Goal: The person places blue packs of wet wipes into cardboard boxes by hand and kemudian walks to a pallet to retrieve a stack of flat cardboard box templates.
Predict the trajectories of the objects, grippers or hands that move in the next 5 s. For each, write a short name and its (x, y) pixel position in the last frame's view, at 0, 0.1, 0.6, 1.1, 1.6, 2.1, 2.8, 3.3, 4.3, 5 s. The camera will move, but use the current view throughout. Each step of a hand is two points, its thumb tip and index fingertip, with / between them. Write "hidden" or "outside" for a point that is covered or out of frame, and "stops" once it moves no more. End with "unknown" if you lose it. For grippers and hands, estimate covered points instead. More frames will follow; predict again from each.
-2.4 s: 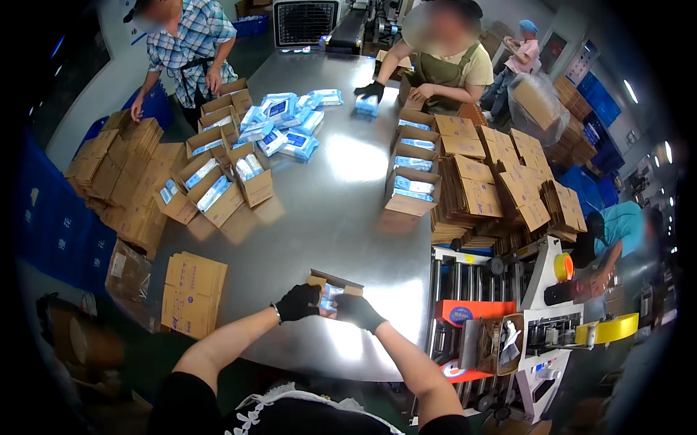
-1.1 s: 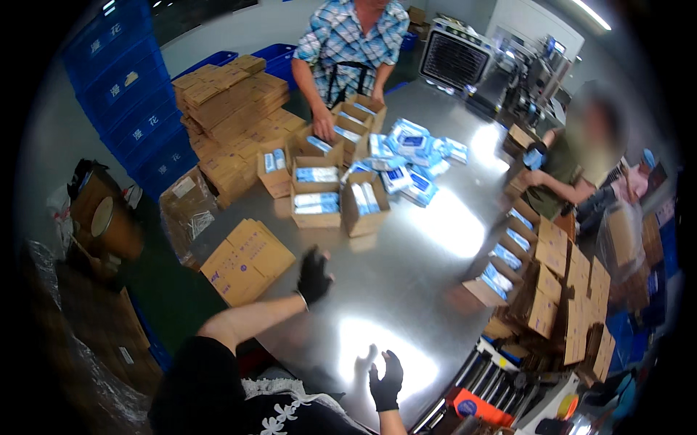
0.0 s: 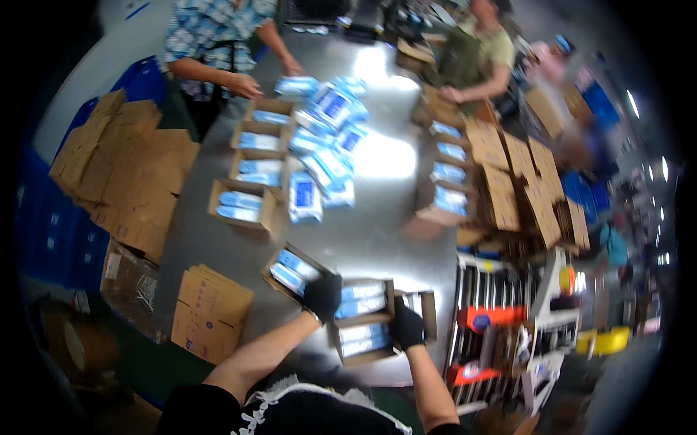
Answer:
cardboard box of wipes: (416, 315) (425, 323) (410, 328) (412, 371) (404, 365) (455, 350) hidden hidden hidden hidden
cardboard box of wipes: (365, 339) (373, 345) (371, 336) (373, 337) (373, 337) (373, 337) (354, 343) (404, 365) hidden hidden
cardboard box of wipes: (363, 299) (376, 305) (377, 301) (377, 301) (377, 301) (377, 301) (377, 301) (377, 301) (363, 356) (419, 358)
cardboard box of wipes: (294, 272) (308, 283) (316, 292) stops
left hand: (338, 284)/(335, 284) (349, 289)/(346, 285) (381, 341)/(401, 327) (394, 368)/(391, 364) (386, 367)/(364, 355) (425, 362)/(425, 360) (344, 357)/(339, 343) (379, 357)/(378, 346) (357, 375)/(359, 361) (387, 354)/(386, 332)
right hand: (391, 320)/(396, 298) (401, 326)/(405, 302) (417, 301)/(416, 299) (427, 368)/(430, 370) (402, 367)/(403, 362) (436, 361)/(442, 346) (357, 363)/(360, 342) (369, 370)/(381, 351) (361, 378)/(356, 358) (377, 359)/(383, 340)

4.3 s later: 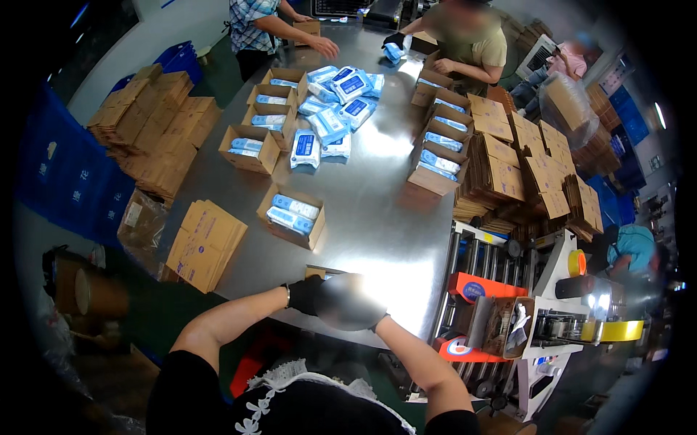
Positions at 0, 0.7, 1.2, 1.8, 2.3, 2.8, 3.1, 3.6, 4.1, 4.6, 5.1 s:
cardboard box of wipes: (332, 288) (395, 307) (459, 320) hidden hidden hidden hidden hidden hidden hidden hidden
cardboard box of wipes: (292, 216) (292, 216) (296, 219) (371, 273) (358, 269) (452, 315) hidden hidden hidden hidden hidden
cardboard box of wipes: (437, 170) (437, 170) (437, 170) (437, 170) (437, 170) (437, 170) (425, 242) (331, 282) (335, 277) (460, 319) hidden
cardboard box of wipes: (443, 142) (443, 142) (443, 142) (443, 142) (443, 142) (443, 142) (443, 142) (443, 142) (443, 142) (443, 142) (361, 255)
left hand: (329, 317)/(334, 304) (365, 302)/(369, 281) (308, 246)/(299, 240) (350, 290)/(342, 268) (350, 275)/(336, 248) (390, 285)/(391, 282) (403, 242)/(401, 235) (330, 300)/(317, 287) (330, 286)/(331, 264) (414, 239)/(419, 217) (338, 271)/(332, 269)
right hand: (332, 322)/(332, 300) (353, 303)/(362, 285) (422, 319)/(429, 302) (374, 304)/(397, 282) (353, 258)/(356, 249) (413, 313)/(419, 302) (438, 312)/(447, 299) (329, 315)/(333, 295) (311, 263)/(318, 248) (427, 317)/(434, 301) (378, 291)/(398, 263)

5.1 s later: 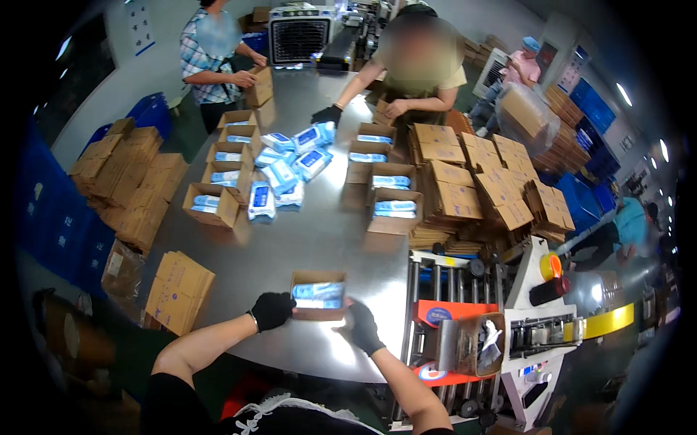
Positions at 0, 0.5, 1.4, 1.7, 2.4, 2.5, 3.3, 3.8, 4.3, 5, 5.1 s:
cardboard box of wipes: (318, 296) (294, 307) (438, 335) hidden hidden hidden hidden hidden hidden hidden hidden
cardboard box of wipes: (394, 211) (394, 211) (386, 211) (381, 229) (295, 310) (305, 313) (423, 341) hidden hidden hidden hidden
cardboard box of wipes: (391, 181) (391, 181) (391, 181) (391, 181) (391, 181) (391, 181) (387, 207) (295, 320) (299, 320) (418, 331) (410, 339)
left hand: (294, 312)/(289, 311) (294, 320)/(287, 301) (368, 218)/(369, 207) (354, 240)/(349, 236) (281, 318)/(272, 295) (288, 316)/(279, 302) (380, 226)/(379, 225) (281, 328)/(284, 329) (292, 349)/(301, 319) (414, 353)/(418, 334) (361, 339)/(366, 314)
right hand: (335, 327)/(350, 299) (303, 310)/(312, 314) (401, 347)/(405, 332) (384, 344)/(397, 325) (298, 317)/(298, 307) (289, 315)/(286, 300) (401, 353)/(414, 337) (306, 345)/(302, 328) (308, 331)/(339, 308) (420, 335)/(420, 327) (410, 339)/(411, 330)

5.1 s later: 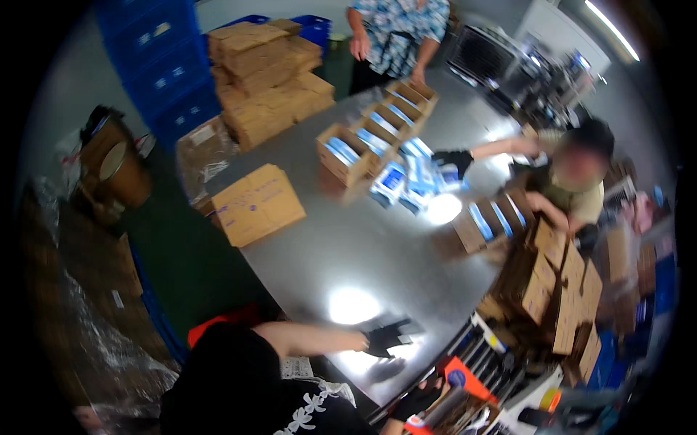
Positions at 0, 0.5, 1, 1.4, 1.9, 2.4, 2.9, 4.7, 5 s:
cardboard box of wipes: (343, 153) (343, 153) (343, 153) (343, 153) (343, 153) (343, 153) (343, 153) (351, 304) (347, 309)
cardboard box of wipes: (371, 140) (371, 140) (371, 140) (371, 140) (371, 140) (371, 140) (371, 140) (385, 270) (384, 280)
cardboard box of wipes: (386, 123) (386, 123) (386, 123) (386, 123) (386, 123) (386, 123) hidden (387, 234) (388, 240)
cardboard box of wipes: (401, 111) (401, 111) (401, 111) (401, 111) (401, 111) (401, 111) hidden (409, 206) (408, 211)
flat cardboard box template: (258, 204) (262, 208) (313, 249) (342, 270) (305, 238) (273, 208) (257, 207) stops
left hand: (394, 358)/(416, 342) (243, 213)/(239, 195) (304, 258)/(301, 248) (337, 286)/(342, 279) (95, 257)/(161, 250) (41, 188)/(46, 211) (234, 189)/(228, 172) (399, 222)/(399, 220) (360, 246)/(347, 237)
right hand: (430, 384)/(436, 378) (260, 274)/(268, 263) (297, 249)/(321, 250) (344, 272)/(354, 268) (364, 294)/(378, 296) (266, 203)/(293, 184) (276, 221)/(290, 223) (374, 294)/(374, 295) (376, 327)/(394, 333)

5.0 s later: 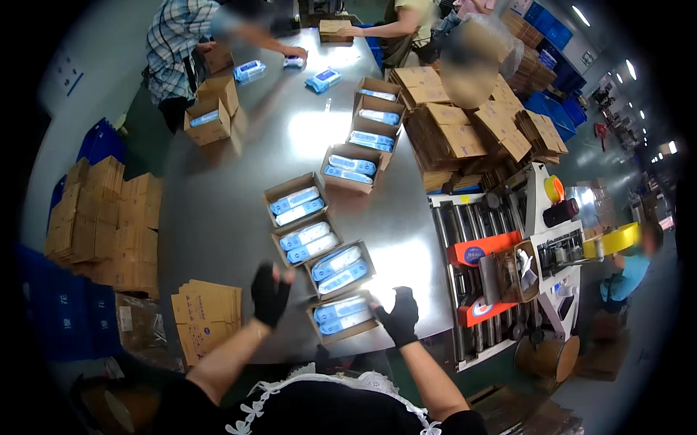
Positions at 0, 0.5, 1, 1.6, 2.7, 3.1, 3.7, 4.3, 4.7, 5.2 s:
cardboard box of wipes: (343, 316) (411, 297) (414, 289) (468, 287) hidden hidden hidden hidden hidden hidden
cardboard box of wipes: (339, 270) (339, 270) (339, 270) (331, 269) (403, 304) (468, 286) hidden hidden hidden hidden
cardboard box of wipes: (306, 240) (306, 240) (306, 240) (306, 240) (306, 240) (303, 247) (313, 320) (401, 304) (467, 285) hidden
cardboard box of wipes: (295, 202) (295, 202) (295, 202) (295, 202) (295, 202) (295, 202) (295, 202) (295, 202) (297, 220) (312, 228)
left hand: (293, 274)/(278, 280) (397, 302)/(391, 297) (402, 300)/(378, 282) (311, 282)/(295, 288) (383, 314)/(384, 304) (306, 267)/(306, 268) (318, 343)/(304, 326) (374, 323)/(374, 304) (292, 247)/(292, 243) (286, 212)/(269, 201)
right hand: (375, 303)/(391, 291) (415, 301)/(416, 295) (417, 273)/(421, 269) (406, 269)/(413, 255) (376, 320)/(378, 295) (448, 288)/(453, 272) (325, 338)/(329, 327) (372, 321)/(373, 299) (446, 286)/(451, 268) (336, 223)/(342, 218)

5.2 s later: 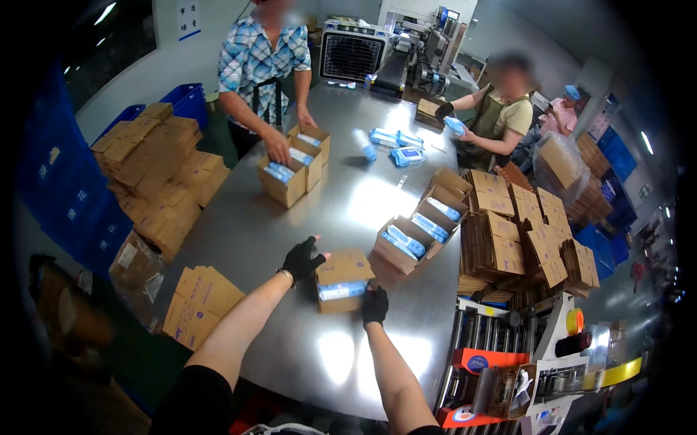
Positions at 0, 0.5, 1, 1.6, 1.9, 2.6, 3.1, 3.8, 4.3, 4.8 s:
cardboard box of wipes: (344, 283) (371, 368) (369, 366) (458, 383) (465, 389) hidden hidden hidden hidden hidden
cardboard box of wipes: (282, 179) (282, 179) (282, 179) (282, 179) (273, 263) (359, 364) (385, 363) (434, 378) (465, 386) hidden
cardboard box of wipes: (403, 245) (403, 245) (403, 245) (403, 245) (403, 245) (403, 245) (403, 245) (403, 245) (395, 254) (342, 346)
left hand: (328, 258)/(318, 242) (335, 347)/(327, 350) (346, 380)/(346, 358) (370, 367)/(378, 348) (265, 256)/(263, 229) (339, 339)/(338, 342) (364, 383)/(364, 370) (404, 384)/(403, 357) (379, 264)/(380, 266) (320, 362)/(320, 342)
right hand: (367, 289)/(374, 287) (400, 376)/(400, 381) (375, 357)/(376, 359) (430, 386)/(446, 371) (326, 368)/(338, 346) (386, 351)/(384, 354) (383, 353)/(390, 354) (409, 383)/(417, 367) (419, 381)/(431, 369) (347, 369)/(358, 363)

